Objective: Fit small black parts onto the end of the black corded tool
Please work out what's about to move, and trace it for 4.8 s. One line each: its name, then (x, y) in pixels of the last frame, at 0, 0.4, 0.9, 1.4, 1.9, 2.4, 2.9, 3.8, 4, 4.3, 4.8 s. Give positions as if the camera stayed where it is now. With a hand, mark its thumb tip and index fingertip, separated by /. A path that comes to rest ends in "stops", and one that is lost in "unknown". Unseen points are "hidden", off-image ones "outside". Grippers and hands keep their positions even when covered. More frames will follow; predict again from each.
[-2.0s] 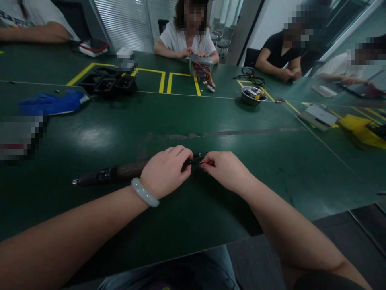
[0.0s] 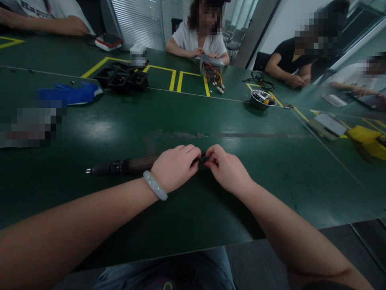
left hand: (198, 163)/(199, 159) (197, 163)/(197, 161) (197, 163)/(196, 161) (197, 163)/(197, 161) (197, 162)/(197, 159) (198, 163)/(198, 159) (198, 162)/(198, 159) (198, 162)/(198, 159) (198, 162)/(198, 160) (198, 161)/(198, 159) (204, 168)/(209, 159)
right hand: (209, 163)/(208, 157) (208, 164)/(208, 158) (206, 163)/(206, 157) (206, 164)/(205, 158) (208, 163)/(205, 164) (207, 162)/(204, 162) (207, 163)/(206, 163) (208, 159)/(205, 159) (207, 157)/(204, 152) (207, 156)/(201, 152) (207, 157)/(202, 156)

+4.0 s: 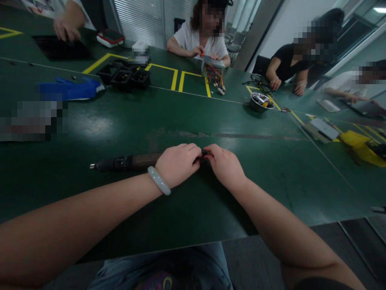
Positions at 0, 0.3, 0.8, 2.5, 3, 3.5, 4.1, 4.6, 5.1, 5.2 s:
black corded electric screwdriver: (145, 162) (145, 162) (147, 162) hidden (306, 153) (293, 145) (188, 130) (161, 140) (158, 143) (158, 143)
left hand: (200, 161)/(199, 158) (200, 160)/(200, 157) (206, 166)/(210, 158) (201, 204)/(211, 204) (201, 204)/(213, 204) (204, 203)/(216, 204) (203, 173)/(212, 172) (193, 152)/(194, 135) (195, 155)/(196, 144) (195, 157)/(196, 147)

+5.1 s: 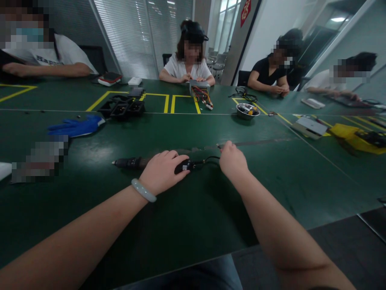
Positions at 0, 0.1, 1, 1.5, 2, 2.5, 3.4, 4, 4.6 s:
left hand: (188, 171)/(188, 159) (188, 173)/(189, 162) (184, 180)/(185, 175) (183, 179)/(184, 174) (185, 179)/(187, 175) stops
right hand: (220, 148)/(221, 149) (228, 141)/(228, 141) (202, 171)/(203, 173) (202, 172)/(202, 173) (198, 173)/(197, 174) (196, 174)/(195, 174) stops

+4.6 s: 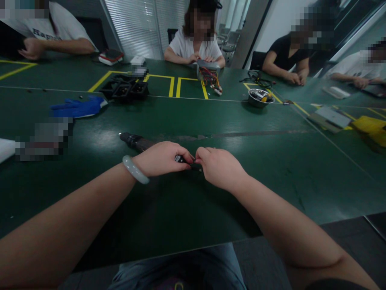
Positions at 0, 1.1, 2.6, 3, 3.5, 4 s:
right hand: (201, 162)/(199, 161) (200, 164)/(197, 165) (201, 160)/(198, 162) (200, 163)/(196, 161) (198, 164)/(193, 163) (198, 170)/(195, 163)

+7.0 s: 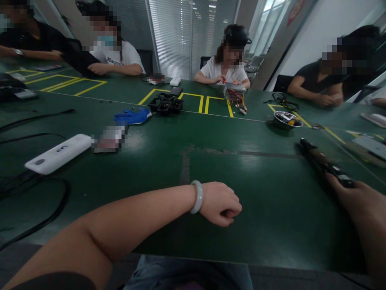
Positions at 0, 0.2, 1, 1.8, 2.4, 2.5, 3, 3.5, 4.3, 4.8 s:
black corded electric screwdriver: hidden (269, 150) (186, 162) (188, 164) (188, 165) (188, 165) (187, 165) (183, 163) stops
left hand: (231, 223)/(227, 216) (231, 223)/(227, 216) (234, 194)/(232, 189) (226, 174)/(224, 172) (226, 177)/(227, 175) (225, 177)/(226, 176) (226, 176)/(225, 173) (225, 169)/(222, 168) stops

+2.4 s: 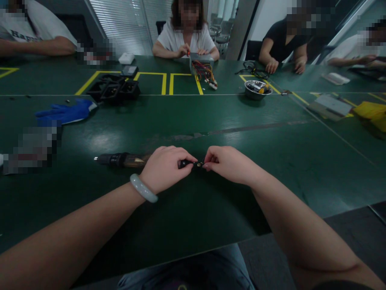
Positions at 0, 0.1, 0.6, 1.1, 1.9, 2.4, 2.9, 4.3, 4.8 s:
black corded electric screwdriver: (142, 162) (142, 162) (142, 162) (142, 160) (138, 160) (137, 161) (138, 160) (312, 131) hidden
left hand: (193, 165)/(196, 162) (193, 165)/(195, 163) (193, 164)/(194, 160) (191, 156)/(190, 155) (190, 158)/(192, 155) (190, 158)/(192, 156) (191, 156)/(192, 156) (192, 209)/(194, 210) (194, 211)/(194, 209)
right hand: (207, 165)/(207, 164) (206, 165)/(206, 164) (207, 150)/(208, 151) (208, 125)/(206, 125) (201, 154)/(202, 155) (199, 155)/(199, 156) (195, 160)/(195, 156) (340, 156)/(347, 154) unknown

